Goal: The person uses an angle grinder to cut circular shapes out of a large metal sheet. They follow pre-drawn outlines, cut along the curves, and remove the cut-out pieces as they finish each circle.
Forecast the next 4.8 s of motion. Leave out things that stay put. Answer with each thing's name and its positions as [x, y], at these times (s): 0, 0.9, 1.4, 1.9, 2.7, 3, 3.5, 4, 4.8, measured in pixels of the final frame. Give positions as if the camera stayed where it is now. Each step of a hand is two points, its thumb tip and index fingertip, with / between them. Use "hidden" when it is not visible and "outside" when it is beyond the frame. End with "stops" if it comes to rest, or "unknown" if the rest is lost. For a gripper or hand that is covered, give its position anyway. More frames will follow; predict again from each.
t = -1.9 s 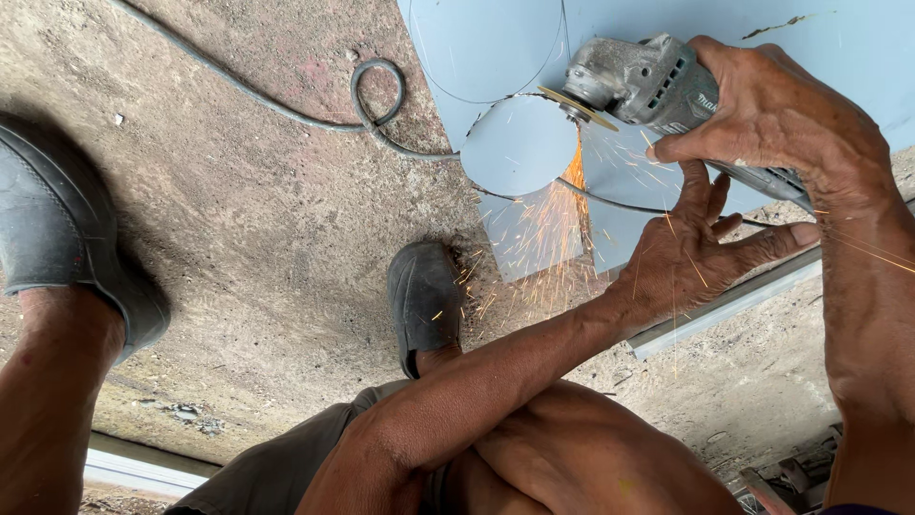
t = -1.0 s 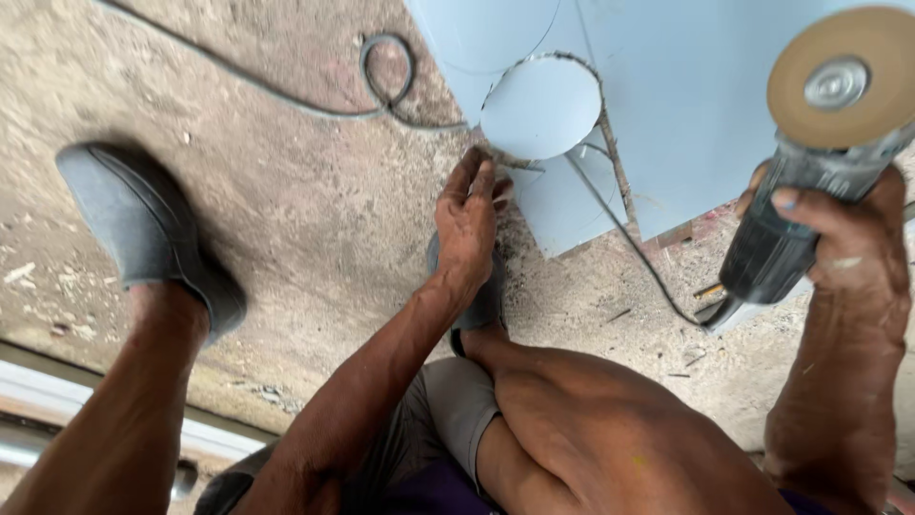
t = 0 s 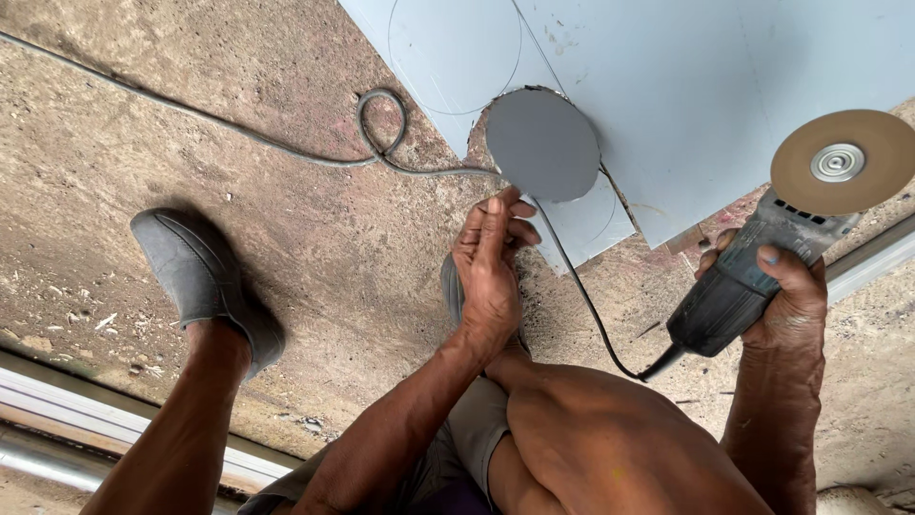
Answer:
angle grinder: [783, 236] [776, 236] [770, 237] [764, 234] [761, 233] [755, 231] [760, 232] [765, 243] [840, 429]
round metal disc: [542, 145] [526, 147] [532, 148] [534, 148] [578, 134] [556, 148] [586, 130] [517, 126] [776, 345]
left hand: [494, 210]/[518, 205] [492, 191]/[478, 181] [507, 196]/[500, 202] [508, 197]/[501, 202] [552, 167]/[539, 169] [524, 187]/[513, 197] [553, 203]/[551, 193] [459, 154]/[451, 160] [672, 340]/[667, 306]
right hand: [759, 253]/[755, 228] [754, 247]/[743, 230] [755, 250]/[745, 234] [748, 247]/[734, 228] [741, 244]/[733, 226] [733, 243]/[726, 221] [738, 243]/[730, 215] [746, 251]/[731, 232] [850, 450]/[834, 393]

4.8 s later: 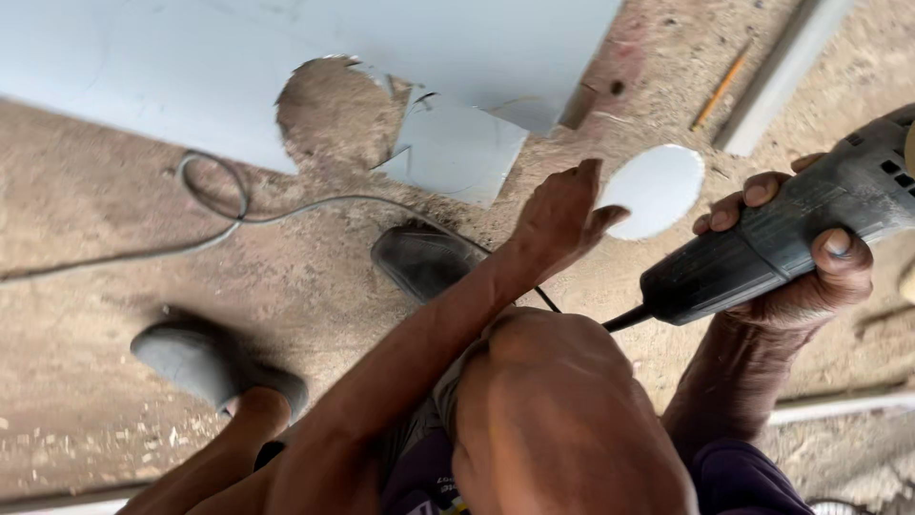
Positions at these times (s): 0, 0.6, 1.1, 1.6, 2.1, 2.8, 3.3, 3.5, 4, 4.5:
angle grinder: [808, 222] [719, 343] [489, 178] [554, 134] [488, 229] [418, 288] [201, 102] [186, 114] [325, 236] [218, 244]
round metal disc: [652, 192] [592, 205] [592, 205] [592, 205] hidden hidden hidden hidden hidden hidden
grey power cord: [237, 220] [250, 300] outside outside outside outside outside outside stops
left hand: [618, 208]/[601, 175] [250, 313]/[237, 318] outside outside outside outside outside [87, 204]/[76, 3] [186, 300]/[230, 202] [68, 296]/[127, 233]
right hand: [824, 241]/[791, 184] outside/[530, 405] [551, 114]/[510, 59] [634, 93]/[572, 37] [564, 268]/[542, 145] [369, 188]/[426, 157] [279, 12]/[344, 47] [256, 36]/[316, 54] [266, 228]/[315, 224] [150, 228]/[202, 243]

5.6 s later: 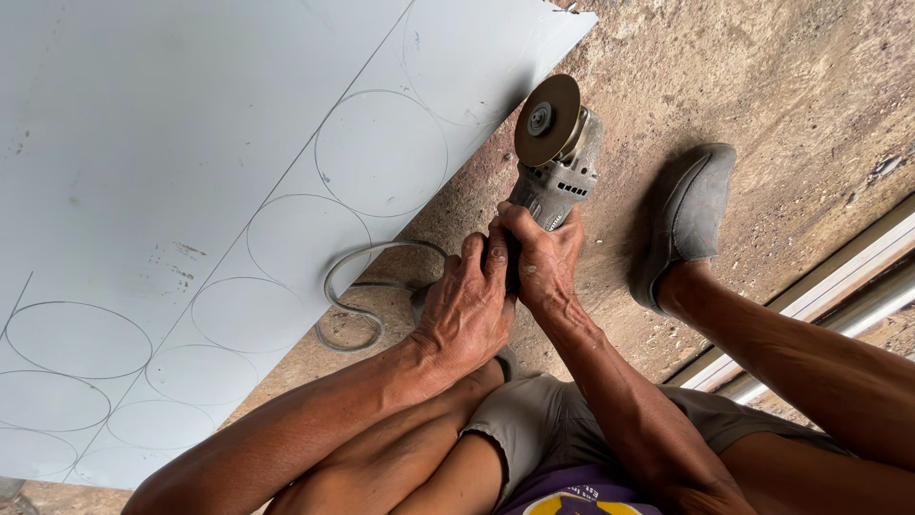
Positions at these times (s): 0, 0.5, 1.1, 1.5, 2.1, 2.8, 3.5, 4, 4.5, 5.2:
left hand: [505, 303]/[490, 226] [501, 297]/[488, 223] [501, 298]/[488, 220] [501, 296]/[489, 216] [498, 302]/[486, 230] [504, 295]/[492, 219] [508, 291]/[496, 212] [513, 294]/[498, 222] [521, 292]/[503, 212] [523, 294]/[502, 215]
right hand: [507, 210]/[527, 198] [504, 208]/[527, 197] [503, 208]/[526, 194] [504, 203]/[529, 191] [501, 210]/[529, 191] [506, 199]/[533, 185] [510, 198]/[538, 179] stops

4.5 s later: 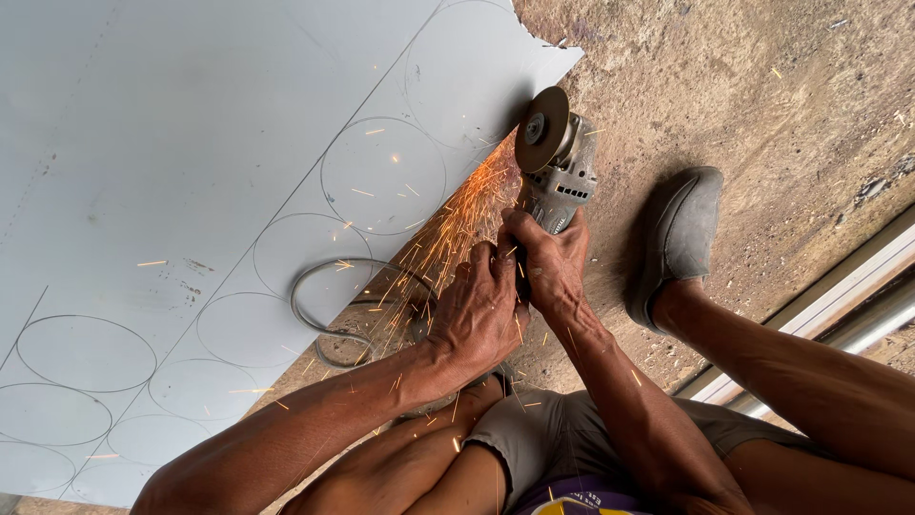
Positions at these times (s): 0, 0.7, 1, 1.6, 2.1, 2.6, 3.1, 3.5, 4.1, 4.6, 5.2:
angle grinder: [552, 186] [551, 186] [571, 177] [564, 179] [564, 178] [565, 175] [566, 171] [569, 167] [576, 163] [601, 115] [599, 113]
left hand: [518, 310]/[501, 232] [520, 312]/[500, 235] [541, 306]/[519, 227] [550, 310]/[519, 229] [546, 312]/[519, 234] [541, 312]/[517, 235] [534, 305]/[513, 221] [546, 303]/[522, 220] [562, 304]/[533, 219] [581, 273]/[544, 180] [598, 264]/[549, 176]
right hand: [510, 215]/[536, 199] [511, 222]/[536, 205] [531, 215]/[555, 195] [529, 219]/[551, 198] [526, 218]/[551, 196] [525, 214]/[553, 190] [524, 208]/[552, 186] [529, 208]/[555, 182] [541, 204]/[558, 186] [565, 166]/[575, 141] [561, 182]/[570, 143]

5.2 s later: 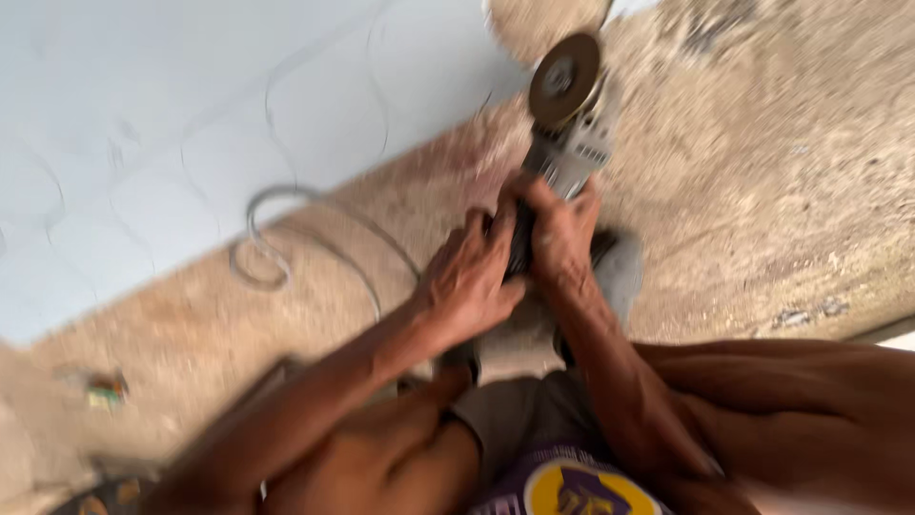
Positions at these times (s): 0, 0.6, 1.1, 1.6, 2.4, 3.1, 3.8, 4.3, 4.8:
angle grinder: [563, 147] [536, 178] [529, 181] [528, 182] [535, 175] [534, 185] [535, 185] [530, 185] [534, 178]
left hand: [517, 286]/[500, 187] [493, 308]/[478, 219] [489, 308]/[473, 218] [479, 309]/[470, 224] [486, 304]/[477, 222] [486, 314]/[479, 226] [486, 314]/[478, 234] [482, 313]/[470, 226] [485, 313]/[476, 224]
right hand: [508, 197]/[528, 165] [487, 207]/[518, 196] [481, 209]/[505, 200] [476, 206]/[505, 199] [482, 198]/[519, 186] [484, 205]/[509, 197] [483, 204]/[510, 203] [478, 204]/[507, 201] [480, 197]/[510, 195]

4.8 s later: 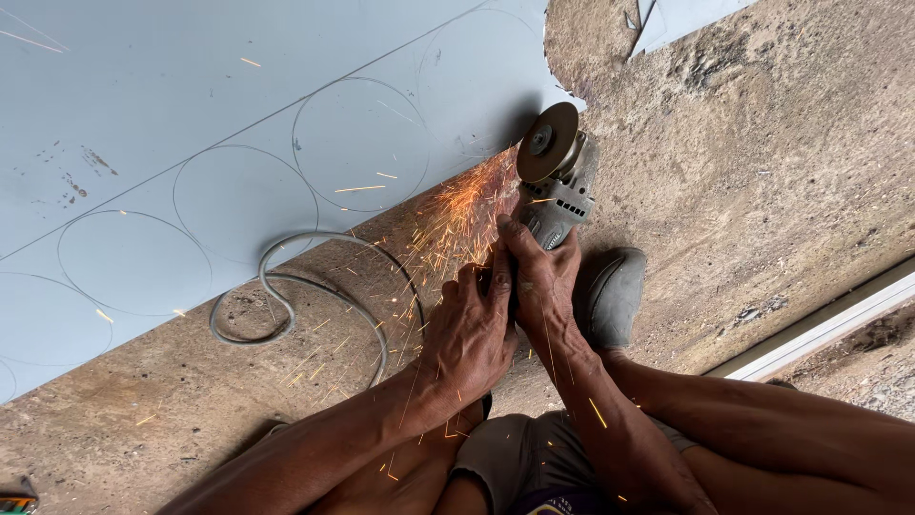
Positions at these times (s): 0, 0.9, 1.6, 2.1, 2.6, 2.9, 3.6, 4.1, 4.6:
angle grinder: [550, 203] [562, 191] [557, 191] [563, 185] [595, 181] [578, 182] [577, 185] [567, 188] [567, 183]
left hand: [503, 340]/[493, 251] [520, 327]/[509, 242] [519, 329]/[505, 247] [529, 317]/[507, 230] [562, 318]/[551, 233] [552, 319]/[535, 232] [560, 323]/[538, 236] [545, 328]/[523, 235] [538, 324]/[519, 231]
right hand: [504, 224]/[522, 220] [519, 215]/[558, 208] [514, 218]/[537, 203] [518, 208]/[540, 196] [553, 217]/[581, 200] [540, 218]/[559, 201] [541, 221]/[555, 205] [528, 218]/[545, 204] [523, 209]/[540, 197]

